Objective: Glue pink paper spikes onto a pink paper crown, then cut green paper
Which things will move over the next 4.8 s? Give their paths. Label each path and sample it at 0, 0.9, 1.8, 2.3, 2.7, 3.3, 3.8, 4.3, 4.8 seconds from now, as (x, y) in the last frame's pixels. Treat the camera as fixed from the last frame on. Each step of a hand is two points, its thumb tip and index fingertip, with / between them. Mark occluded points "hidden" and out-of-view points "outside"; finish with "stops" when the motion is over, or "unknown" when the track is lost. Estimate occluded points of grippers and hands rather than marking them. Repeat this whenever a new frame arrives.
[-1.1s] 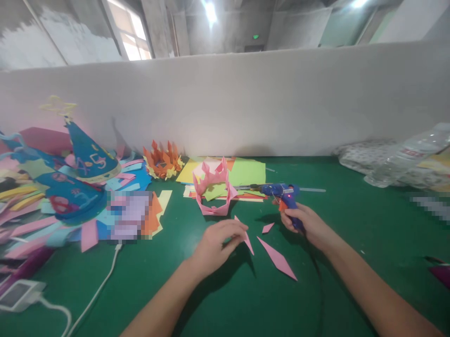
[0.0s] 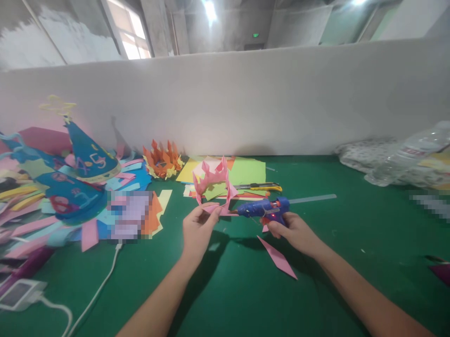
blue hot glue gun: (268, 210) (268, 209) (271, 207) (273, 207) (274, 207) (274, 206) (278, 199) (276, 203) (273, 207)
medium pink paper spike: (217, 210) (218, 210) (217, 209) (217, 209) (216, 207) (215, 207) (201, 197) (186, 192) (208, 197)
left hand: (220, 209)/(218, 206) (221, 209)/(219, 208) (216, 206)/(216, 205) (215, 205)/(213, 204) (214, 204)/(213, 204) (212, 204)/(211, 203) (200, 199)/(199, 194) (185, 193)/(189, 191) (195, 198)/(203, 194)
right hand: (266, 221)/(268, 228) (267, 219)/(271, 228) (269, 217)/(276, 228) (271, 217)/(277, 227) (272, 216)/(278, 226) (273, 216)/(275, 224) (281, 206)/(282, 209) (279, 208)/(282, 213) (227, 201)/(220, 195)

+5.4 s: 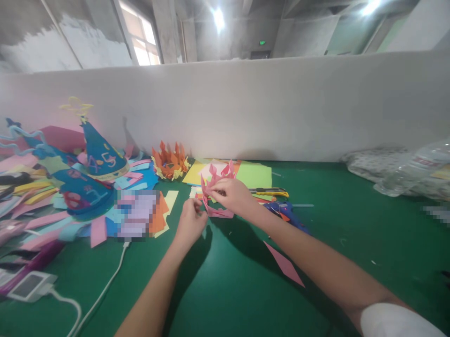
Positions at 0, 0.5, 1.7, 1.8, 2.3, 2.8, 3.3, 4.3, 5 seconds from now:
medium pink paper spike: (205, 192) (205, 193) (204, 191) (204, 191) (204, 190) (204, 190) (205, 189) (206, 186) (204, 183)
left hand: (205, 211)/(202, 205) (211, 209)/(209, 214) (209, 206)/(210, 213) (209, 206)/(210, 213) (209, 207)/(209, 214) (208, 208)/(210, 216) (209, 207)/(210, 215) (206, 210)/(212, 206) (202, 204)/(205, 209)
right hand: (211, 190)/(211, 200) (211, 198)/(214, 205) (208, 198)/(218, 204) (208, 199)/(218, 204) (208, 199)/(218, 203) (208, 199)/(215, 203) (208, 199)/(216, 202) (205, 207)/(209, 206) (205, 201)/(203, 196)

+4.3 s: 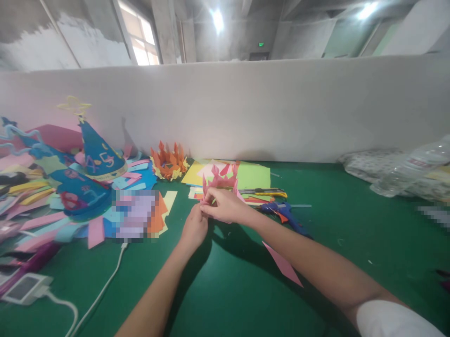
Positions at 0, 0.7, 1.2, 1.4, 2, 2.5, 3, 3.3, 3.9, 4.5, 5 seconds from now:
blue hot glue gun: (282, 212) (282, 212) (282, 212) (282, 212) (282, 212) (282, 212) (282, 212) (285, 212) (286, 204) (277, 212) (273, 216)
large pink paper spike: (284, 266) (284, 266) (284, 266) (284, 266) (284, 266) (261, 252) (254, 231) (245, 223) (229, 214) stops
left hand: (205, 210)/(211, 206) (201, 204)/(204, 209) (200, 206)/(203, 212) (199, 205)/(201, 213) (232, 257)/(225, 257) (259, 259)/(259, 247) (250, 237)/(251, 238) (250, 233)/(249, 233) (234, 216)/(232, 220) (228, 213)/(225, 224) (228, 213)/(223, 227)
right hand: (204, 207)/(208, 207) (204, 201)/(202, 197) (210, 201)/(202, 193) (211, 201)/(202, 192) (278, 231)/(276, 232) (265, 250)/(265, 256) (289, 219)/(301, 223) (293, 225)/(292, 222) (285, 218)/(285, 223) (280, 222)/(275, 233) (275, 226)/(273, 236)

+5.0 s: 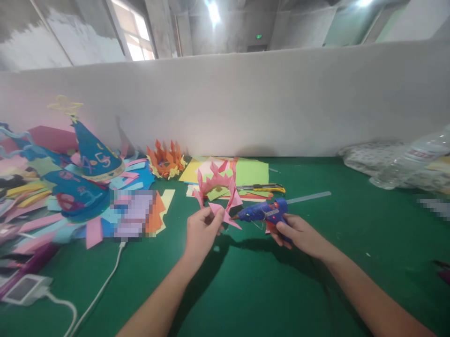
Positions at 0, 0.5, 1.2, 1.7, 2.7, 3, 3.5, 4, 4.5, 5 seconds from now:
blue hot glue gun: (269, 213) (270, 212) (271, 212) (272, 212) (283, 202) (282, 204) (282, 208) stops
large pink paper spike: (222, 214) (222, 213) (219, 212) (217, 210) (204, 200) (202, 198) (216, 201) (225, 204) stops
left hand: (224, 211)/(220, 224) (224, 210)/(222, 220) (221, 207)/(219, 219) (219, 205)/(218, 216) (209, 202)/(207, 202) (202, 200)/(206, 200) (212, 207)/(213, 202) (223, 214)/(217, 227) (220, 216)/(221, 231) (220, 215)/(222, 230)
right hand: (272, 222)/(271, 232) (272, 220)/(273, 233) (274, 221)/(275, 233) (275, 220)/(275, 233) (289, 203)/(288, 212) (286, 206)/(292, 213) (231, 204)/(220, 198) (223, 194)/(221, 198) (223, 199)/(226, 204) (222, 203)/(223, 209)

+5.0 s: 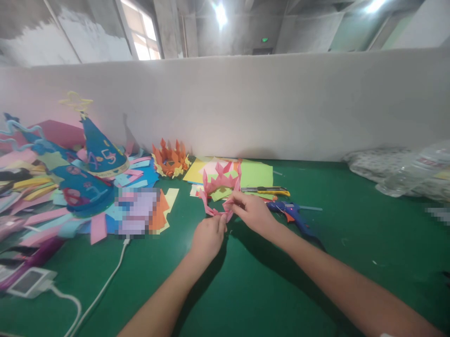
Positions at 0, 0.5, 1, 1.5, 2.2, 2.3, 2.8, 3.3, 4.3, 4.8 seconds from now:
large pink paper spike: (229, 207) (228, 209) (228, 211) (227, 209) (226, 209) (226, 209) (224, 206) (221, 204) (218, 201) (218, 201)
small pink paper spike: hidden hidden hidden hidden hidden hidden hidden hidden (253, 235) (241, 226)
left hand: (225, 216)/(226, 231) (225, 216)/(227, 231) (225, 216)/(227, 232) (225, 218)/(228, 231) (224, 219)/(228, 230) (224, 219)/(228, 230) (225, 219)/(228, 226) (222, 219)/(217, 225) (254, 233)/(252, 234) (238, 219)/(240, 219)
right hand: (227, 204)/(229, 209) (228, 205)/(230, 211) (229, 206)/(233, 213) (227, 207)/(230, 213) (227, 211)/(225, 214) (226, 210)/(225, 213) (223, 210)/(224, 212) (239, 204)/(230, 196) (252, 234)/(256, 232) (291, 221)/(301, 221)

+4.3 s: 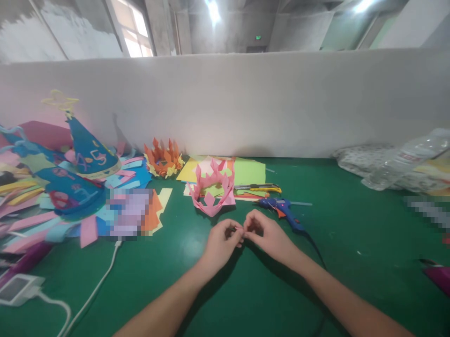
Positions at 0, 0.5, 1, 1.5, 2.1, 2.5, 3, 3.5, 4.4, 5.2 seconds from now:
blue hot glue gun: (281, 207) (282, 207) (277, 204) (263, 211) (261, 212) (262, 212) (262, 215) (263, 214) (280, 204) (284, 205)
small pink paper spike: (243, 231) (233, 223) (229, 222) (228, 221) (228, 221) (227, 221) (226, 221) (227, 220) (228, 223) (235, 229)
left hand: (245, 230)/(244, 230) (230, 217)/(232, 217) (227, 216)/(224, 211) (226, 215)/(222, 213) (226, 215)/(221, 213) (225, 215)/(220, 212) (225, 214)/(219, 212) (225, 212)/(218, 211) (228, 217)/(225, 211) (235, 222)/(227, 219)
right hand: (244, 230)/(247, 228) (282, 216)/(292, 216) (279, 221)/(274, 219) (264, 218)/(264, 229) (262, 218)/(266, 233) (263, 218)/(268, 234) (263, 220)/(270, 234) (265, 219)/(269, 232) (281, 209)/(288, 217) (235, 221)/(235, 222)

